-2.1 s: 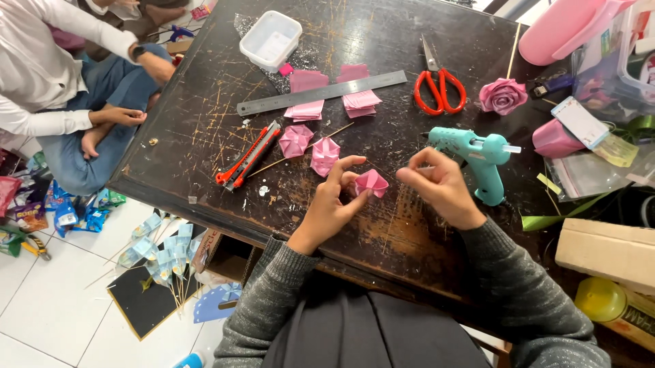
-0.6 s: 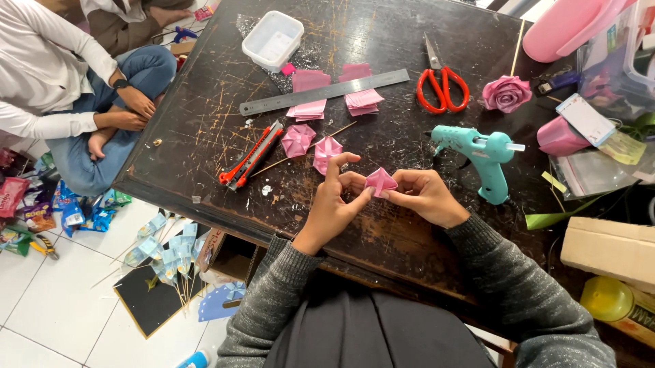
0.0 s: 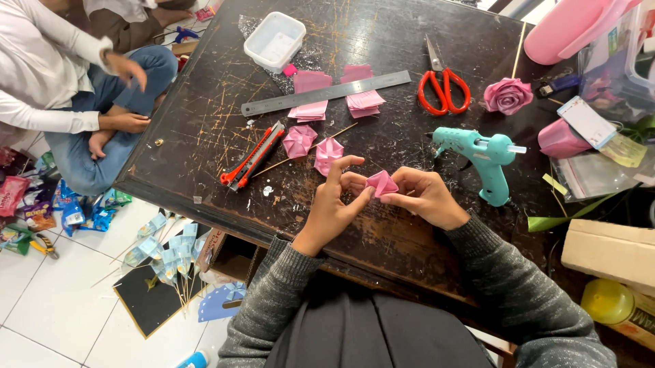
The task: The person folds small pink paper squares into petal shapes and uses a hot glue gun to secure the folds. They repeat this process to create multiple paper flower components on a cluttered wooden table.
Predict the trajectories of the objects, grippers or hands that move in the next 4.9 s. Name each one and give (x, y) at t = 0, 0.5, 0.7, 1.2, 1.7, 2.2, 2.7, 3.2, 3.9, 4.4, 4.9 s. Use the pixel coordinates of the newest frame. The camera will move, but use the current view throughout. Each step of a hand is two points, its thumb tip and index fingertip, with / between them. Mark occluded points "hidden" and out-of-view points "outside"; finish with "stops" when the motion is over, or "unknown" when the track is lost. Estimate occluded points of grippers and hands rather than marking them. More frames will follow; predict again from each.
folded pink petal: (382, 184) (351, 161) (322, 151) hidden hidden hidden hidden hidden (291, 151) stops
left hand: (372, 192)/(361, 160) (343, 173)/(329, 156) (315, 162)/(315, 153) (302, 157)/(303, 141) (297, 155)/(300, 142) (290, 152)/(291, 134) (292, 150)/(297, 136) (295, 152)/(303, 144) (374, 144)/(363, 108) (371, 134)/(361, 99) (365, 128)/(357, 117)
right hand: (380, 196)/(386, 193) (385, 194)/(386, 193) (402, 171)/(393, 168) (398, 167)/(397, 164) (390, 131)/(382, 123) (374, 113)/(364, 97) (370, 104)/(373, 103) (376, 103)/(372, 97) (372, 109)/(373, 104) (367, 92)/(373, 98) (380, 112)/(373, 106)

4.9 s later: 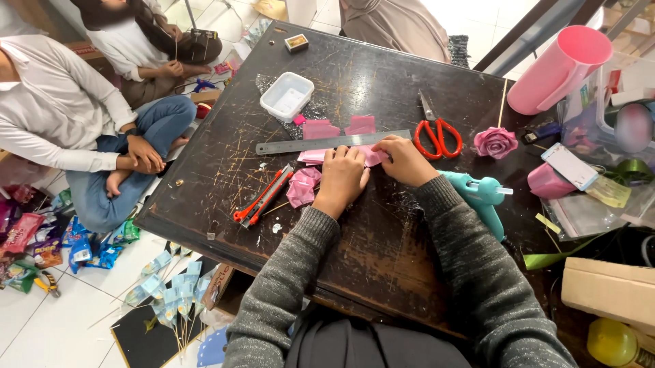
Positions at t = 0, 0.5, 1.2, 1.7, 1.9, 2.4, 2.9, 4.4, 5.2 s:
teal hot glue gun: (478, 193) (478, 193) (478, 193) (478, 193) (478, 193) (478, 193) (473, 194) (446, 205) (474, 187)
pink paper square: (372, 155) (367, 152) (369, 149) (376, 146) (382, 185) (389, 214) (394, 231) stops
left hand: (368, 171)/(360, 162) (368, 175)/(361, 168) (373, 182)/(371, 167) (376, 184)/(364, 159) (370, 181)/(364, 158) (384, 223)/(384, 203) (389, 248)/(398, 221) (389, 249)/(393, 223) (390, 252)/(384, 228)
right hand: (381, 157)/(375, 152) (380, 153)/(381, 152) (363, 153)/(381, 140) (398, 145)/(396, 143) (397, 185)/(400, 187) (466, 208)/(507, 211) (443, 203)/(455, 211) (428, 218)/(450, 221) (489, 190)/(521, 171)

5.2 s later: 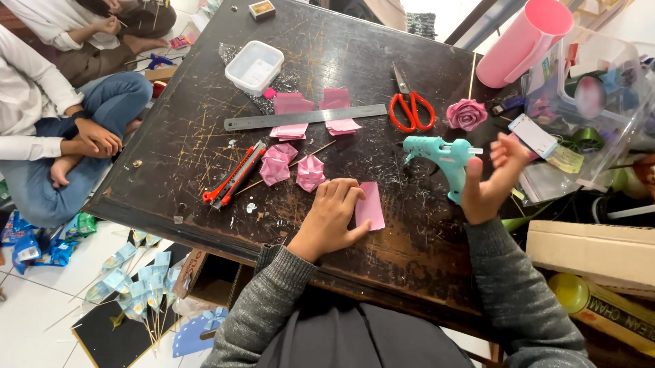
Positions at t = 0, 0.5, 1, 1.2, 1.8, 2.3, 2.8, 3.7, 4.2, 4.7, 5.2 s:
teal hot glue gun: (448, 156) (448, 156) (448, 156) (448, 156) (448, 156) (448, 156) (446, 152) (438, 211) (435, 213) (433, 212) (457, 171)
left hand: (368, 224)/(361, 201) (367, 222)/(365, 195) (364, 212)/(359, 197) (363, 212)/(358, 197) (362, 212)/(366, 199) (365, 206)/(365, 202) (366, 211)/(366, 199) (367, 214)/(359, 201) (367, 213)/(360, 200) (367, 213)/(360, 201) (376, 230)/(359, 201)
right hand: (463, 158)/(492, 138) (383, 195)/(381, 185) (381, 198)/(374, 198) (381, 198)/(375, 198) (381, 202)/(373, 198) (390, 199)/(379, 192) (419, 163)/(439, 172) (425, 225)/(447, 225) (424, 228)/(451, 226) (423, 228)/(451, 226) (433, 182)/(456, 188)

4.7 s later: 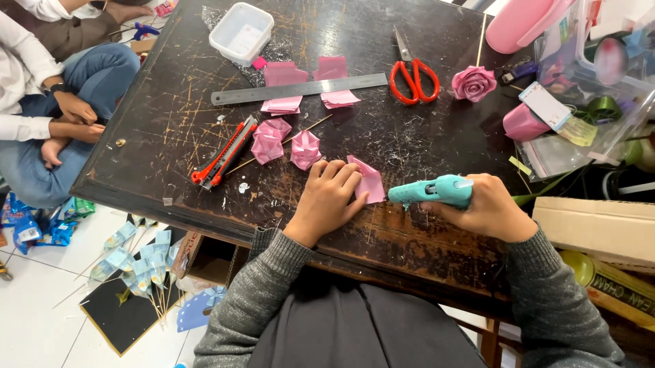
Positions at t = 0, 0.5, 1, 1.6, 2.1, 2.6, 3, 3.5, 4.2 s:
teal hot glue gun: (436, 191) (462, 146) (460, 145) (460, 145) (460, 145) (460, 145) (460, 145) (460, 145) (440, 165)
left hand: (365, 193)/(358, 180) (375, 210)/(357, 181) (367, 192)/(359, 186) (355, 193)/(354, 175) (357, 196)/(361, 182) (357, 195)/(364, 182) (356, 183)/(363, 166) (366, 173)/(369, 166) (363, 191)/(359, 180)
right hand: (425, 209)/(454, 206) (437, 159)/(461, 165) (423, 181)/(426, 167) (373, 183)/(373, 180) (371, 186)/(371, 180) (373, 181)/(374, 176) (415, 167)/(420, 167) (501, 155)/(534, 140) (415, 176)/(423, 171)

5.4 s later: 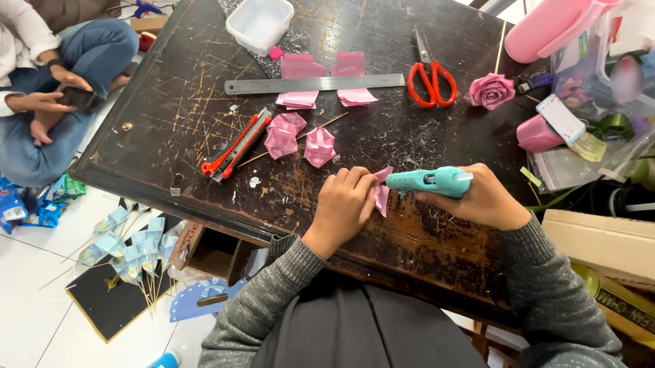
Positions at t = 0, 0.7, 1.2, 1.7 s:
teal hot glue gun: (434, 182) (470, 141) stops
right hand: (420, 195)/(442, 197) (448, 148)/(467, 138) (390, 171)/(385, 164) (384, 173)/(385, 172)

